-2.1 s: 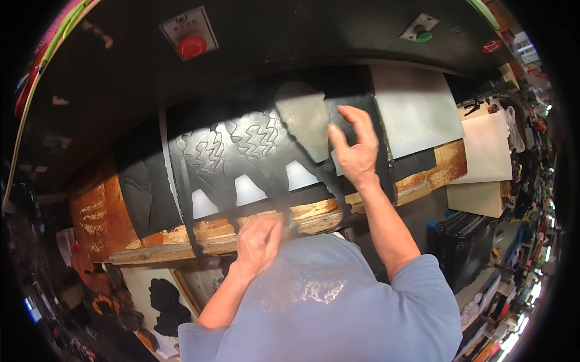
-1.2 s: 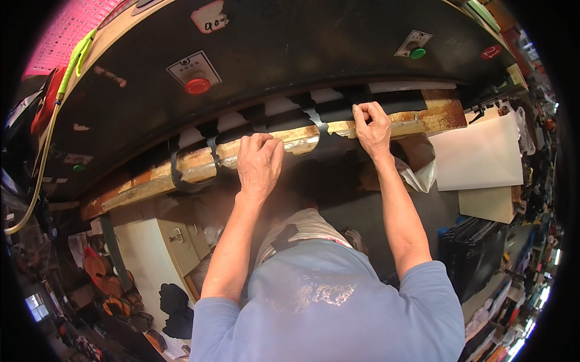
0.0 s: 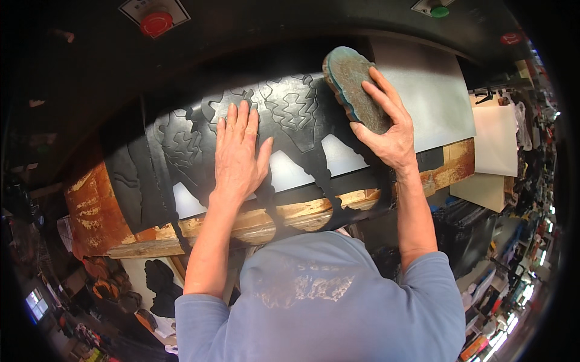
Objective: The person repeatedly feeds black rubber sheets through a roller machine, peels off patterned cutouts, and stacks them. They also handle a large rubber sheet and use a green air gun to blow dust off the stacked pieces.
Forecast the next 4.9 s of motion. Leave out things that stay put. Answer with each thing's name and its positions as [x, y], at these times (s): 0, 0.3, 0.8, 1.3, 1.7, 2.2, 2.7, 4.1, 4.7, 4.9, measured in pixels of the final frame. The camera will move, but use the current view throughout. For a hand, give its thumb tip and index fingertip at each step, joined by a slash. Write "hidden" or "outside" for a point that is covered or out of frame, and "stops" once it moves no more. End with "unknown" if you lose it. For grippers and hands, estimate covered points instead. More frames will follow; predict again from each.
sole-shaped metal cutting die: [356, 91] [350, 99] [356, 97] [355, 103] [355, 106] [355, 110] [371, 175] [409, 210] stops
large black rubber sheet: [267, 131] [269, 133] [264, 127] [296, 163] [283, 146] [259, 155] [284, 227] [267, 265] stops
worn wooden sliding board: [281, 215] [281, 215] [283, 202] [280, 154] [272, 134] [269, 168] [296, 246] stops
white plastic cutting pad: [349, 136] [349, 136] [349, 137] [351, 146] [348, 121] [335, 151] [324, 274] stops
dark rubber mat with imprints: [131, 181] [131, 181] [133, 195] [138, 207] [143, 217] [148, 229] [174, 261] stops
black rubber sole cutout: [181, 147] [181, 147] [181, 147] [181, 147] [181, 147] [181, 147] [181, 147] [240, 223] [288, 138] [277, 210]
left hand: [267, 142]/[253, 112] [266, 140]/[253, 110] [280, 208]/[279, 209] [287, 186]/[286, 181] [308, 167]/[301, 164] [316, 207]/[311, 204] [252, 269]/[238, 262] [217, 269]/[222, 258] [248, 270]/[241, 252] [255, 264]/[250, 246]
right hand: [356, 126]/[362, 84] [351, 130]/[353, 98] [369, 103]/[382, 84] [418, 123]/[414, 121] [389, 129]/[389, 130] [391, 163]/[390, 163] [364, 205]/[375, 176] [250, 272]/[232, 256] [299, 222]/[289, 205] [303, 249]/[293, 246]

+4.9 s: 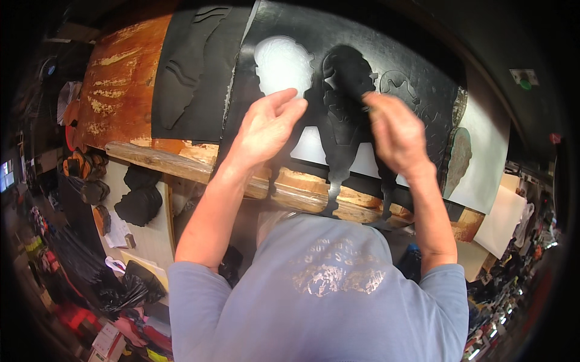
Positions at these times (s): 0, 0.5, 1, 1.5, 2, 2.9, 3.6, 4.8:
large black rubber sheet: [331, 100] [345, 108] [366, 105] [364, 107] [365, 105] [368, 105] [371, 106] [376, 93]
black rubber sole cutout: [349, 80] [348, 89] [369, 78] [396, 106] [397, 102] [435, 127] [434, 129] [444, 126]
black rubber sole cutout: [344, 113] [346, 98] [370, 81] [396, 109] [397, 105] [435, 129] [433, 130] [441, 125]
black rubber sole cutout: [399, 98] [399, 98] [399, 98] [399, 98] [401, 110] [436, 131] [433, 132] [441, 126]
left hand: [305, 103]/[297, 98] [312, 93]/[313, 98] [303, 92]/[303, 81] [373, 127]/[355, 109] [384, 114]/[383, 125] [410, 143]/[392, 124] [428, 145]/[419, 138] [424, 145]/[419, 133]
right hand: [373, 113]/[369, 97] [335, 139]/[346, 104] [388, 93]/[384, 89] [384, 150]/[401, 124] [382, 148]/[400, 118] [437, 159]/[445, 144] [427, 175]/[457, 143] [458, 154]/[456, 144]

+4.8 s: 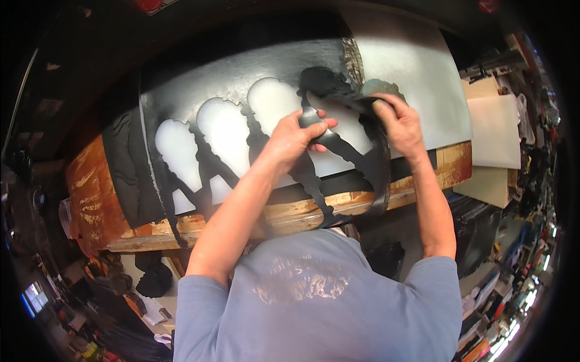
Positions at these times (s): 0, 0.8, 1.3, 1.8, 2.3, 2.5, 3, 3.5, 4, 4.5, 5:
sole-shaped metal cutting die: [382, 92] [382, 92] [382, 92] [382, 92] [382, 92] [382, 92] [407, 81] [422, 82] [277, 77] [208, 78] [201, 83]
large black rubber sheet: [249, 113] [204, 138] [204, 138] [204, 138] [204, 138] [204, 138] [270, 82] [286, 89] [256, 100] [263, 97] [269, 98]
black rubber sole cutout: [340, 91] [268, 159] [154, 255] [139, 258] stops
black rubber sole cutout: [340, 91] [278, 152] [169, 238] [148, 247] [151, 241] hidden hidden hidden hidden hidden hidden
black rubber sole cutout: [340, 92] [278, 152] [169, 238] [148, 247] [151, 241] hidden hidden hidden hidden hidden hidden
black rubber sole cutout: [340, 94] [279, 151] [170, 237] [148, 247] [151, 241] hidden hidden hidden hidden hidden hidden
left hand: [328, 124]/[324, 114] [272, 167]/[264, 147] [168, 245]/[169, 240] [142, 246]/[138, 239] [145, 243]/[141, 239] [125, 243]/[129, 246] [199, 78]/[174, 64] [233, 116]/[199, 96] [201, 128]/[181, 100] [199, 128]/[173, 100] [198, 125]/[174, 99]
right hand: [377, 106]/[371, 97] [286, 196]/[263, 122] [256, 141]/[247, 130] [272, 129]/[268, 120] [269, 126]/[264, 117] [269, 131]/[263, 121] [398, 96]/[420, 70] [413, 99]/[426, 68] [273, 105]/[289, 56] [223, 111]/[220, 67] [211, 113]/[213, 74]

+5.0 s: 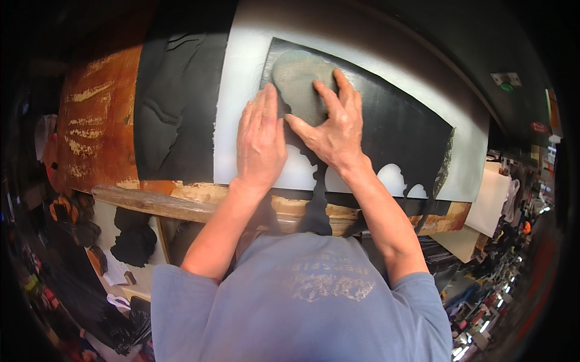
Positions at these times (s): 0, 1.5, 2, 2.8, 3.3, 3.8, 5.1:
sole-shaped metal cutting die: [304, 86] hidden [317, 99] [355, 78] [347, 70] [363, 88] hidden
large black rubber sheet: [353, 131] [346, 139] [343, 120] [350, 115] [354, 106] [355, 110] [338, 112]
worn wooden sliding board: [285, 208] [316, 176] [299, 181] [296, 181] [308, 180] [320, 169] [324, 159]
white plastic cutting pad: [362, 118] [380, 129] [363, 131] [365, 100] [376, 105] [383, 116] [364, 114]
dark rubber mat with imprints: [179, 100] [167, 151] [163, 121] [170, 67] [170, 72] [160, 93] [163, 143]
left hand: [276, 121]/[270, 87] [308, 171]/[300, 170] [306, 179]/[300, 173] [267, 82]/[263, 48] [304, 166]/[310, 158] [305, 157]/[309, 154] [313, 157]/[307, 156]
right hand: [295, 116]/[316, 82] [420, 162]/[413, 164] [357, 125]/[368, 111] [346, 112]/[361, 73] [340, 102]/[358, 67] [391, 104]/[406, 90] [391, 132]/[392, 132]

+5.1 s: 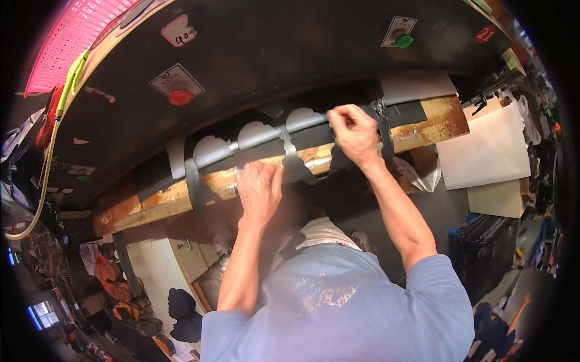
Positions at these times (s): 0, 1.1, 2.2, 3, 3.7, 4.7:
sole-shaped metal cutting die: hidden [321, 139] hidden hidden [310, 176] [336, 158]
large black rubber sheet: [281, 127] [295, 169] [300, 182] [284, 178] [296, 207] [296, 207]
worn wooden sliding board: [285, 167] [294, 238] [312, 205] [299, 201] [304, 263] [304, 263]
white plastic cutting pad: [306, 118] [328, 159] [350, 156] [334, 153] [332, 187] [332, 187]
dark rubber mat with imprints: [152, 179] [170, 192] [179, 236] [181, 240] [192, 232] [192, 232]
left hand: [280, 171]/[276, 173] [256, 169]/[242, 147] [291, 209]/[286, 200] [290, 213]/[281, 200] [288, 199]/[277, 176] [281, 195]/[275, 176]
right hand: [329, 115]/[333, 116] [332, 164]/[327, 132] [406, 136]/[406, 143] [379, 158]/[380, 162] [316, 205]/[319, 170] [330, 183]/[343, 154]

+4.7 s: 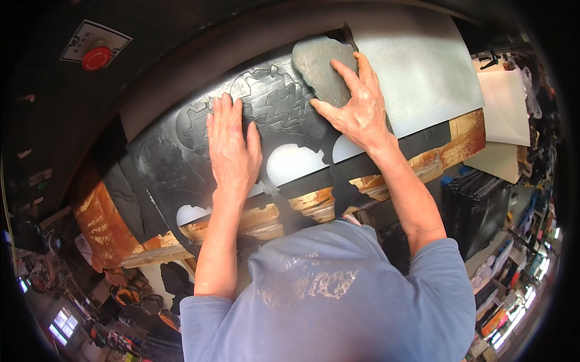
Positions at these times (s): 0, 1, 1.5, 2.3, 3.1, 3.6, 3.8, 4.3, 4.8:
sole-shaped metal cutting die: [324, 71] hidden hidden [306, 63] [345, 46] [360, 56] stops
large black rubber sheet: [263, 140] [257, 119] [270, 108] [255, 102] [244, 117] [244, 117] [244, 117] [240, 127] [241, 128]
worn wooden sliding board: [290, 213] [287, 171] [294, 133] [290, 165] [236, 188] stops
white plastic cutting pad: [313, 109] [326, 105] [333, 63] [322, 94] [254, 87] stops
dark rubber mat with imprints: [125, 199] [134, 226] [134, 217] [135, 203] [117, 172] stops
black rubber sole cutout: [159, 167] [159, 167] [159, 167] [159, 167] [159, 167] [159, 167] [159, 167] [159, 167] [110, 168]
left hand: [250, 127]/[237, 101] [269, 176]/[262, 181] [257, 130]/[248, 137] [255, 166]/[250, 170] [229, 188]/[232, 184] [162, 190]/[161, 184] [162, 191]/[170, 181] [178, 180]/[184, 173] [174, 175]/[196, 164]
right hand: [318, 104]/[335, 64] [440, 30]/[439, 31] [394, 79]/[400, 90] [387, 94]/[386, 105] [349, 57]/[352, 26] [282, 83]/[277, 62] [198, 151]/[177, 130] [189, 169]/[171, 151] [170, 162]/[169, 157]

